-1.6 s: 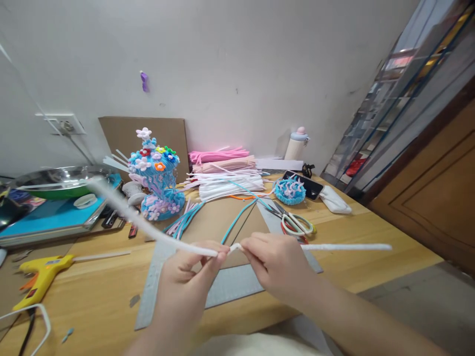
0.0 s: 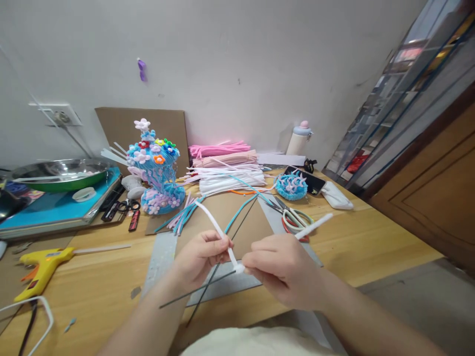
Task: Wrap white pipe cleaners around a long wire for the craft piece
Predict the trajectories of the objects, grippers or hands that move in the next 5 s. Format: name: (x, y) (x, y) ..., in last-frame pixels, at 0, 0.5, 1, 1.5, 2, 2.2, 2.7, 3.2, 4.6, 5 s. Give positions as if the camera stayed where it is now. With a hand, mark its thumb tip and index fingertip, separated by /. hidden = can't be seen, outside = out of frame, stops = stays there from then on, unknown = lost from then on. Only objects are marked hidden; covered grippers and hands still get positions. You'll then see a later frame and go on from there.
long wire wrapped in white pipe cleaner: (263, 255) (271, 240) (264, 258) (273, 246) (262, 257) (271, 255) (275, 240) (266, 269) (275, 251) (267, 251)
left hand: (234, 243)/(232, 245) (227, 257)/(232, 259) (232, 245)/(233, 252) (234, 253)/(236, 257) (226, 238)/(228, 246) (228, 243)/(226, 245) (228, 260)/(229, 261) (233, 250)/(231, 254) (226, 261)/(233, 263) (227, 247)/(230, 253)
right hand: (252, 267)/(251, 278) (256, 241)/(254, 248) (253, 270)/(252, 281) (256, 250)/(255, 258) (253, 265)/(251, 275) (259, 266)/(259, 277) (259, 238)/(255, 245) (259, 277)/(258, 288) (260, 251)/(259, 260) (262, 252)/(258, 260)

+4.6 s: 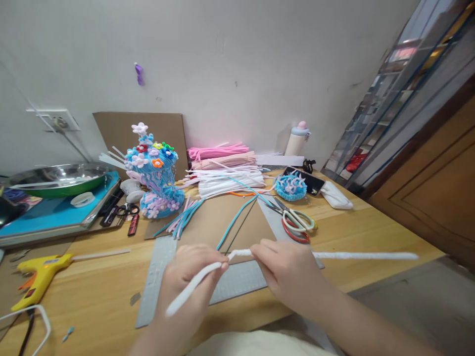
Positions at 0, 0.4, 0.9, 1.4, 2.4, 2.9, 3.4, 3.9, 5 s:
long wire wrapped in white pipe cleaner: (275, 254) (267, 254) (275, 253) (267, 249) (268, 246) (277, 256) (267, 254) (276, 260) (271, 245)
left hand: (225, 265)/(232, 267) (227, 251)/(230, 256) (227, 252)/(225, 256) (231, 259)/(229, 265) (227, 262)/(226, 264) (226, 254)/(225, 256) (230, 262)/(228, 262) (227, 261)/(224, 263) (203, 246)/(211, 229)
right hand: (260, 254)/(259, 263) (262, 256)/(258, 263) (265, 260)/(264, 266) (262, 248)/(257, 256) (270, 247)/(264, 255) (271, 262)/(270, 271) (270, 257)/(263, 264) (275, 263)/(272, 273) (268, 250)/(257, 250)

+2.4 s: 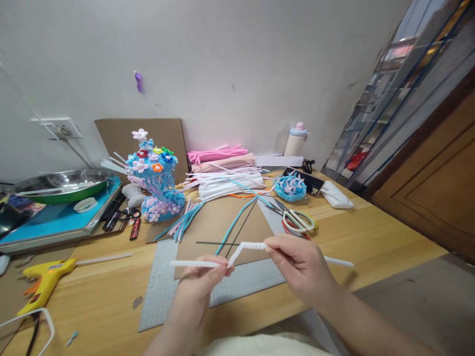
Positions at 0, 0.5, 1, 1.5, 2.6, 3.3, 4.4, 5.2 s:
long wire wrapped in white pipe cleaner: (267, 247) (276, 257) (266, 255) (275, 261) (270, 246) (229, 219) (232, 225) (238, 224)
left hand: (227, 264)/(226, 266) (226, 256)/(225, 258) (230, 264)/(228, 264) (227, 263)/(224, 265) (203, 248)/(210, 232) (229, 241)/(231, 249) (234, 243)/(234, 257) (235, 249)/(240, 264)
right hand: (268, 248)/(263, 256) (271, 263)/(270, 272) (269, 258)/(262, 265) (274, 264)/(272, 274) (267, 251)/(256, 251) (260, 205)/(256, 203) (230, 223)/(230, 226) (238, 215)/(237, 218)

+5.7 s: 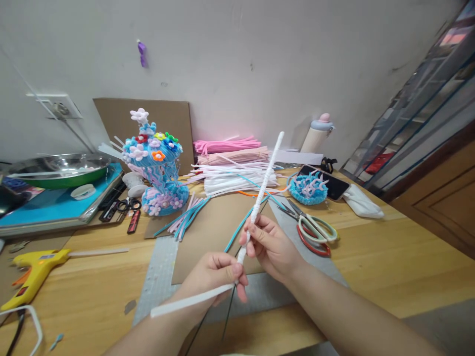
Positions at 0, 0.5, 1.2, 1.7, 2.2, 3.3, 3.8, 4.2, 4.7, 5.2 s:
long wire wrapped in white pipe cleaner: (250, 229) (252, 231) (244, 232) (241, 235) (243, 235) (245, 229) (257, 254) (251, 244) (242, 235) (244, 233)
left hand: (247, 264)/(247, 285) (244, 260)/(242, 280) (242, 251)/(248, 263) (243, 257)/(242, 269) (244, 255)/(249, 267) (246, 256)/(244, 268) (252, 273)/(251, 292) (251, 265)/(248, 279) (243, 253)/(240, 266) (243, 253)/(240, 267)
right hand: (248, 225)/(247, 228) (258, 213)/(256, 214) (243, 227)/(239, 232) (242, 229)/(233, 232) (243, 229)/(240, 233) (244, 229)/(239, 225) (298, 179)/(300, 180) (276, 191)/(272, 193) (241, 227)/(236, 233) (243, 224)/(240, 233)

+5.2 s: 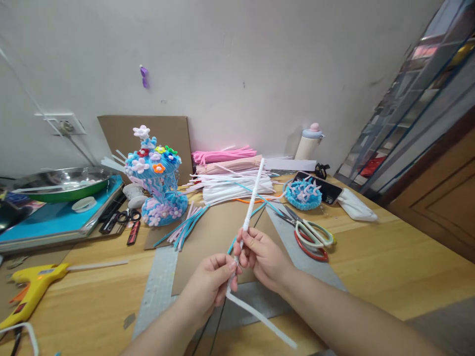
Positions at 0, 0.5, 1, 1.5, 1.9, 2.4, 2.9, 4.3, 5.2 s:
long wire wrapped in white pipe cleaner: (242, 240) (246, 243) (238, 233) (254, 238) (262, 242) (261, 240) (264, 249) (265, 242) (268, 241)
left hand: (242, 260)/(240, 274) (240, 260)/(237, 274) (235, 257)/(230, 270) (238, 269)/(230, 282) (234, 266)/(240, 270) (234, 258)/(235, 269) (220, 252)/(215, 259) (232, 261)/(221, 269) (229, 252)/(217, 263)
right hand: (241, 231)/(239, 240) (254, 219)/(251, 224) (261, 223)/(258, 232) (239, 260)/(236, 265) (247, 257)/(234, 253) (238, 246)/(234, 244) (247, 268)/(244, 275) (245, 248)/(243, 252) (246, 244)/(244, 248)

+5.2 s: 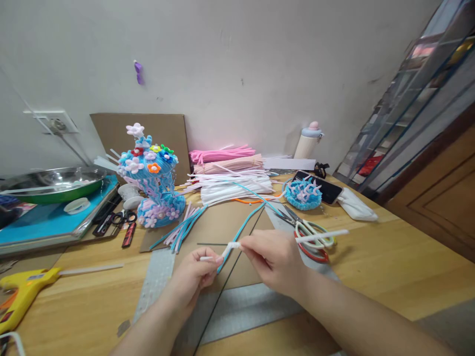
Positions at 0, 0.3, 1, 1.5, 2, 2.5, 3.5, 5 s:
long wire wrapped in white pipe cleaner: (267, 243) (263, 251) (267, 251) (286, 247) (270, 243) (285, 251) (284, 248) (276, 250)
left hand: (227, 255)/(215, 266) (218, 249)/(206, 259) (220, 248)/(209, 261) (224, 252)/(217, 259) (219, 250)/(213, 260) (220, 250)/(215, 253) (220, 251)/(214, 253) (222, 271)/(215, 270)
right hand: (245, 247)/(242, 251) (244, 270)/(245, 276) (240, 266)/(232, 265) (244, 251)/(246, 257) (244, 263)/(230, 263) (244, 247)/(240, 251) (247, 245)/(232, 241) (256, 268)/(233, 272)

